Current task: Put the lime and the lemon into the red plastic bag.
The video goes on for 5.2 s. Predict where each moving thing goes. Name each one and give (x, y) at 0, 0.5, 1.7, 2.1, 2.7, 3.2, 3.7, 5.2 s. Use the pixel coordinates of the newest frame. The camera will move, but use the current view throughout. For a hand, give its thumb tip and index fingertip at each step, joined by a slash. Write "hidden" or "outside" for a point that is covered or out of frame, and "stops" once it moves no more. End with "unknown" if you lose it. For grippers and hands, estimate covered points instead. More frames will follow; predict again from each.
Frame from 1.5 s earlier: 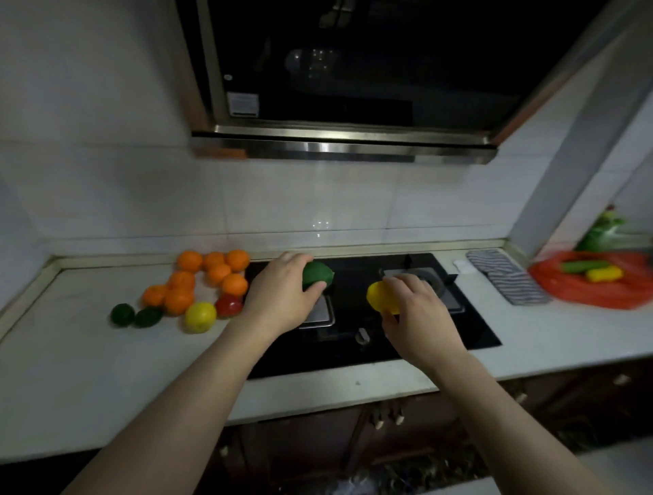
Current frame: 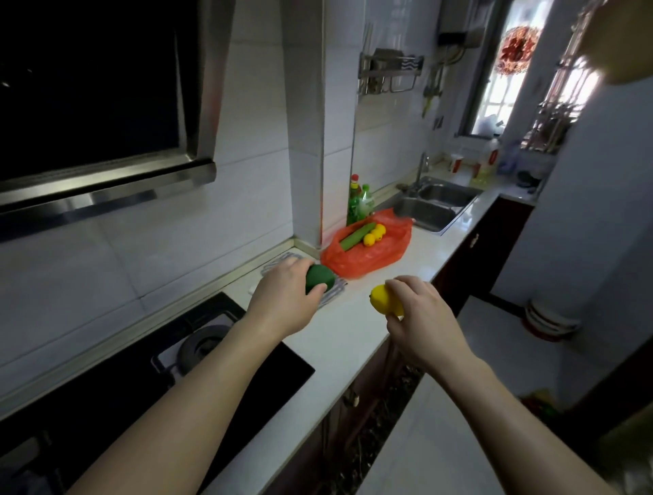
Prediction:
dark green lime: (319, 278) (398, 249) (372, 205) (382, 196) (363, 213) (348, 233) (347, 251) (351, 250)
yellow lemon: (386, 299) (450, 262) (410, 213) (415, 201) (390, 207) (369, 228) (360, 246) (361, 246)
left hand: (324, 281)/(316, 266) (412, 248)/(398, 234) (381, 200)/(375, 192) (394, 189)/(383, 185) (373, 205)/(362, 201) (357, 223)/(348, 222) (355, 238)/(343, 242) (358, 240)/(346, 237)
right hand: (394, 318)/(388, 290) (464, 270)/(454, 248) (417, 215)/(409, 202) (427, 201)/(416, 190) (398, 202)/(387, 193) (377, 222)/(366, 216) (369, 237)/(355, 236) (367, 237)/(356, 233)

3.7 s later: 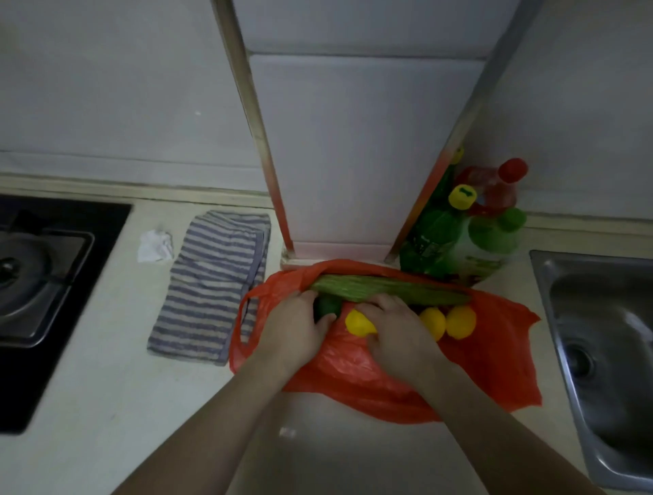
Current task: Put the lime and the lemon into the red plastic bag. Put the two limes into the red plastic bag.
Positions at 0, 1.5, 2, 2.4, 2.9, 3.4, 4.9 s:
left hand: (335, 311)/(318, 291) (338, 319)/(332, 289) (313, 305)/(317, 274) (283, 303)/(293, 260) (271, 461)/(282, 342) outside unknown
right hand: (373, 335)/(354, 301) (371, 329)/(367, 296) (372, 326)/(387, 291) (393, 349)/(417, 298) outside/(596, 484) unknown

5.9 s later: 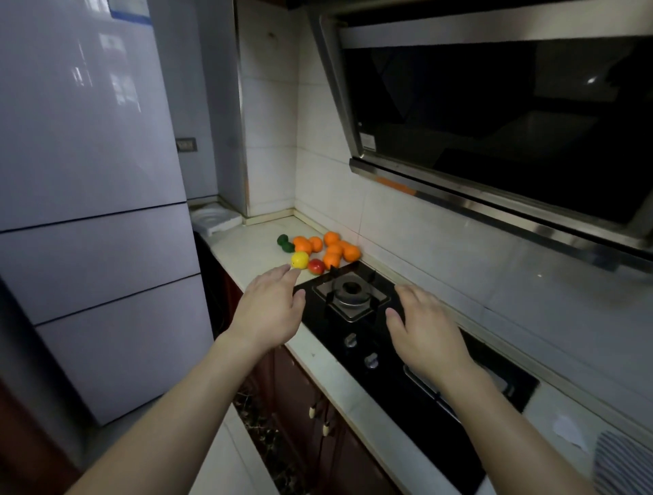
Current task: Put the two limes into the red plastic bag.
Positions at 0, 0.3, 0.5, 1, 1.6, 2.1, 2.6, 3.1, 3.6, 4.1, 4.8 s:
dark green lime: (283, 240) (283, 240) (283, 240) (283, 240) (283, 240) (283, 240) (283, 240) (283, 240) (283, 239) (286, 244) (280, 225)
left hand: (302, 288)/(297, 264) (254, 264)/(254, 244) (245, 251)/(245, 233) (232, 217)/(231, 204) (228, 196)/(227, 187) (215, 184)/(219, 178) (242, 190)/(245, 184) (266, 209)/(269, 205) (281, 232)/(286, 227) (284, 238)/(288, 234) (279, 221)/(283, 214)
right hand: (390, 306)/(397, 281) (328, 283)/(341, 261) (314, 267)/(327, 247) (289, 220)/(296, 216) (271, 200)/(280, 196) (248, 194)/(259, 189) (266, 200)/(276, 197) (282, 223)/(289, 222) (281, 238)/(289, 234) (284, 242)/(288, 243) (283, 229)/(289, 224)

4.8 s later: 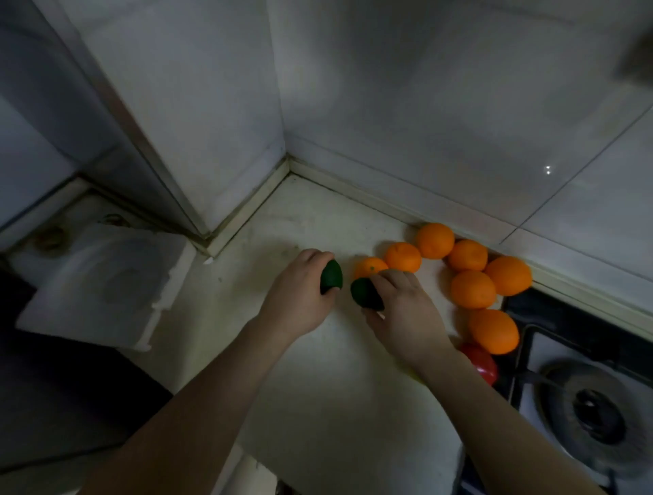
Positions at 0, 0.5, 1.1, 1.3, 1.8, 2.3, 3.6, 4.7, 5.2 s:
dark green lime: (330, 277) (318, 291) (324, 422) outside outside hidden hidden hidden hidden
dark green lime: (366, 293) (383, 307) (448, 482) outside hidden hidden hidden hidden hidden
left hand: (339, 285)/(332, 249) (325, 312)/(319, 261) outside/(331, 411) outside unknown
right hand: (366, 311)/(368, 280) (376, 340)/(386, 294) outside outside unknown

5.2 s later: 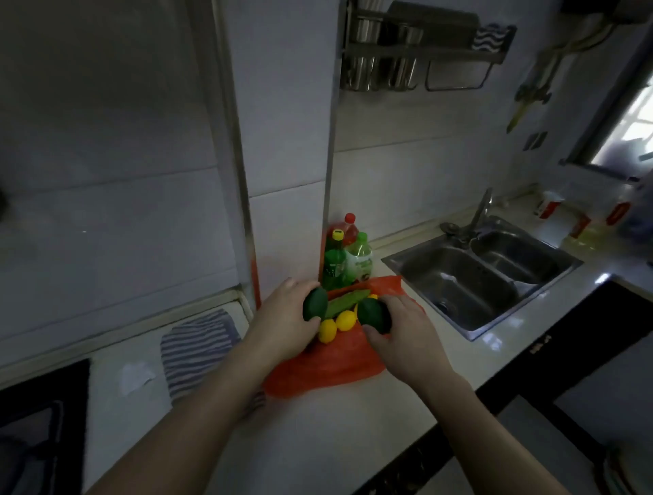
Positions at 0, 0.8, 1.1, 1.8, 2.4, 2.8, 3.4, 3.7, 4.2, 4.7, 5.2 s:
dark green lime: (314, 304) (309, 331) (300, 341) (276, 340) (273, 346) (273, 346) (275, 346) stops
dark green lime: (373, 313) (339, 322) (326, 329) (292, 332) (289, 337) (288, 342) stops
left hand: (318, 316)/(320, 280) (311, 337)/(310, 317) (303, 344)/(300, 326) (274, 345)/(273, 326) (274, 352)/(271, 333) (270, 355)/(271, 332) (279, 350)/(275, 331) (278, 350)/(275, 330) (282, 341)/(275, 319) (299, 322)/(288, 301) (321, 324)/(300, 305)
right hand: (363, 325)/(373, 302) (336, 326)/(342, 317) (322, 331)/(325, 320) (287, 332)/(291, 314) (281, 336)/(290, 322) (286, 347)/(289, 330) (283, 348)/(291, 332) (284, 348)/(291, 330) (295, 337)/(301, 320) (335, 313)/(333, 291) (384, 298)/(373, 276)

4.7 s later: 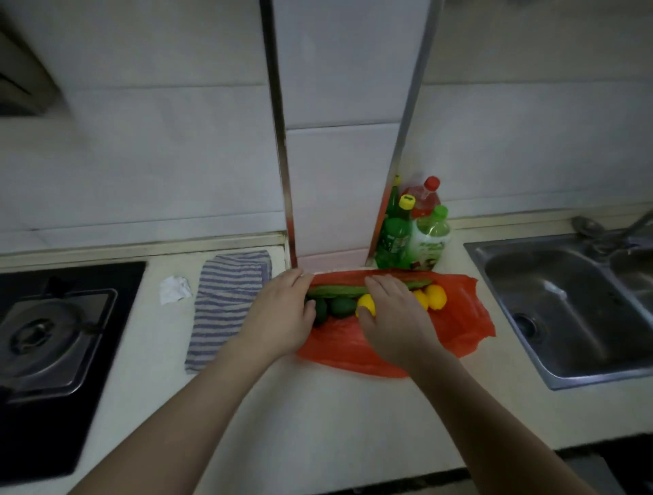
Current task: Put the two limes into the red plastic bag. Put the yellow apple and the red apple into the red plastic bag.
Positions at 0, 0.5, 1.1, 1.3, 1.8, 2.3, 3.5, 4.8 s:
left hand: (313, 300)/(311, 270) (311, 324)/(300, 288) outside outside outside outside unknown
right hand: (360, 303)/(368, 274) (418, 317)/(415, 279) (138, 448)/(154, 357) outside outside outside unknown

